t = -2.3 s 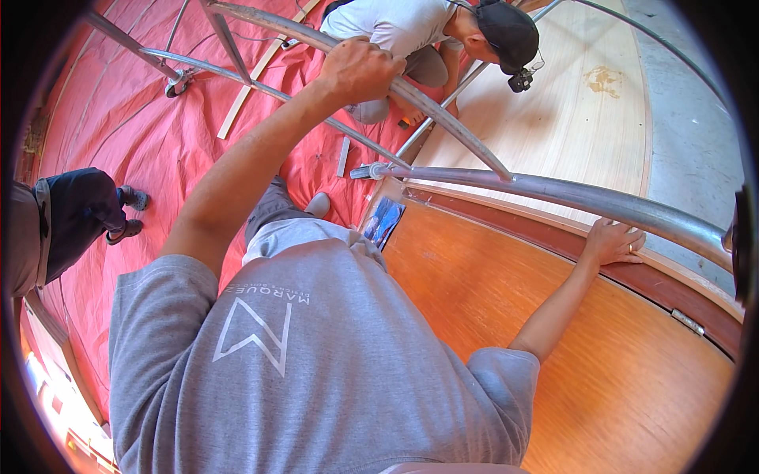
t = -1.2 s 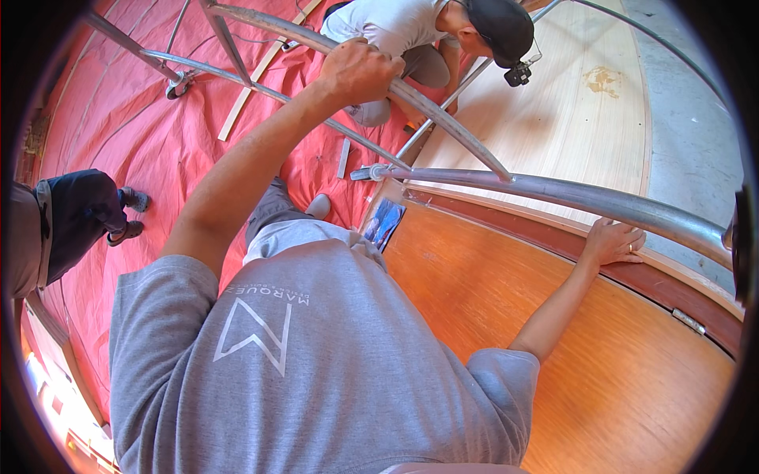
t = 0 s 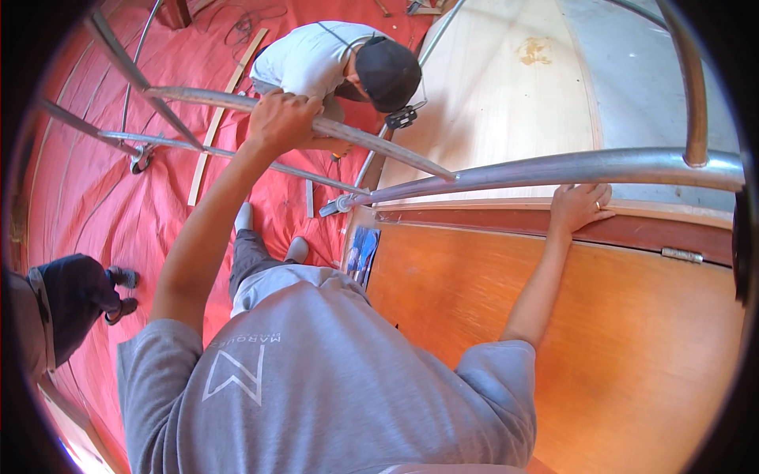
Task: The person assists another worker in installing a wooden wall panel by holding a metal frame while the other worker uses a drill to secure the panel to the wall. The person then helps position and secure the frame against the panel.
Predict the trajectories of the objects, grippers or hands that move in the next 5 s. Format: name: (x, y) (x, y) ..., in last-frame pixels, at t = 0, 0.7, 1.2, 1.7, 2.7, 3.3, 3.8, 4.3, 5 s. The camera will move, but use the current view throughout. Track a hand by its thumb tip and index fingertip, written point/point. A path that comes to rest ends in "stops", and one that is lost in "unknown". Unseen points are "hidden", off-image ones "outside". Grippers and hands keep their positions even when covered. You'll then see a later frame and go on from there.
left hand: (311, 118)/(310, 112) (315, 118)/(310, 110) (327, 135)/(310, 111) (327, 136)/(310, 110) (314, 117)/(310, 112) stops

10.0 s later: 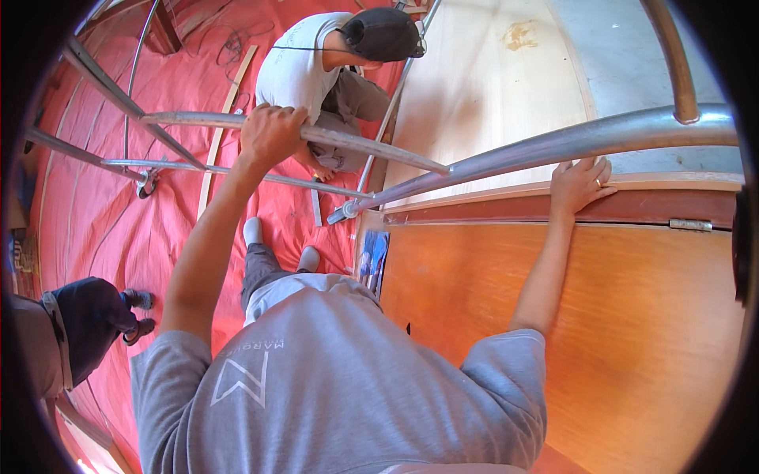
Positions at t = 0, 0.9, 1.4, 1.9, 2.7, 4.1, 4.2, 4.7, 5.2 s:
left hand: (298, 125)/(298, 121) (299, 125)/(297, 120) (298, 125)/(299, 120) (297, 127)/(298, 121) (283, 124)/(278, 123) (294, 127)/(294, 126) stops
right hand: (572, 159)/(595, 147) (571, 160)/(587, 151) (572, 159)/(592, 149) (570, 160)/(585, 150) (501, 119)/(523, 92) (542, 128)/(548, 113) (534, 126)/(539, 110) (504, 112)/(512, 124) (507, 110)/(508, 117)

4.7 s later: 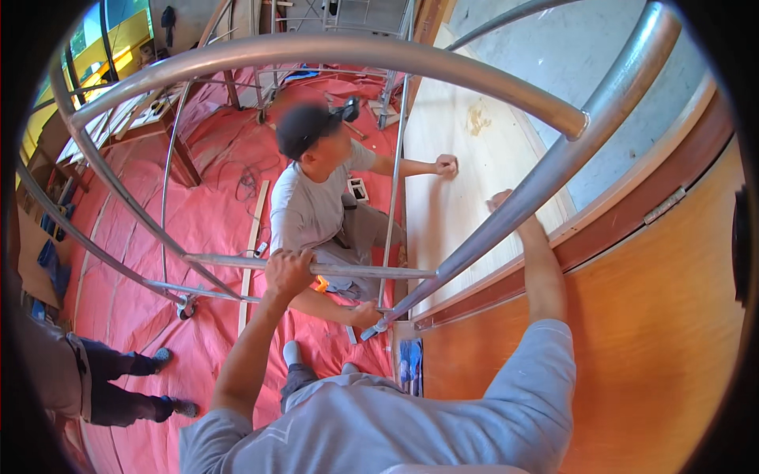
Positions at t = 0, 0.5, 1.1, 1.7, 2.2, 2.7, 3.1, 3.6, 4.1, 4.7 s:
right hand: (480, 203)/(491, 210) (487, 197)/(490, 203) (484, 185)/(486, 185) (524, 174)/(530, 158) (538, 183)/(539, 163) (525, 176)/(527, 162) (520, 174)/(522, 160) (530, 184)/(533, 160) (427, 228)/(432, 223) (472, 245)/(481, 243)

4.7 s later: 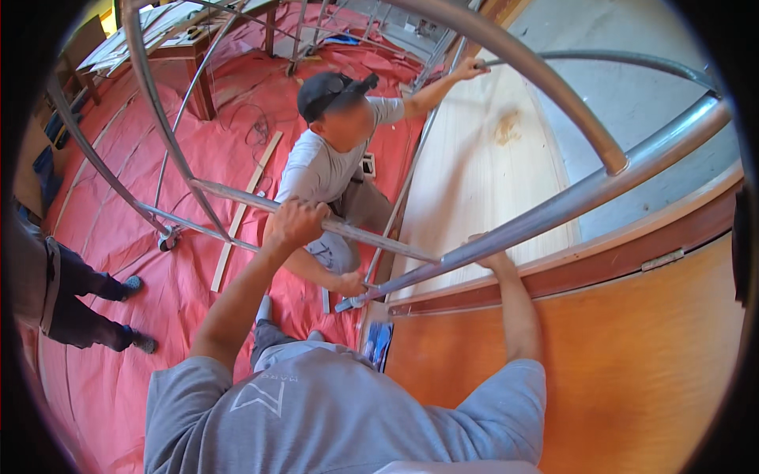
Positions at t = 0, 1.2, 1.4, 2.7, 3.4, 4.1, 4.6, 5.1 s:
left hand: (324, 217)/(321, 214) (315, 218)/(313, 215) (313, 218)/(311, 213) (442, 240)/(429, 244) (563, 236)/(578, 218) (557, 243)/(576, 224) (565, 246)/(586, 228) (451, 261)/(452, 255)
right hand: (471, 245)/(479, 245) (407, 300)/(409, 303) (403, 303)/(404, 306) (489, 246)/(515, 240) (496, 226)/(514, 231) (502, 227)/(522, 232) (505, 230)/(523, 234) (507, 224)/(523, 228)

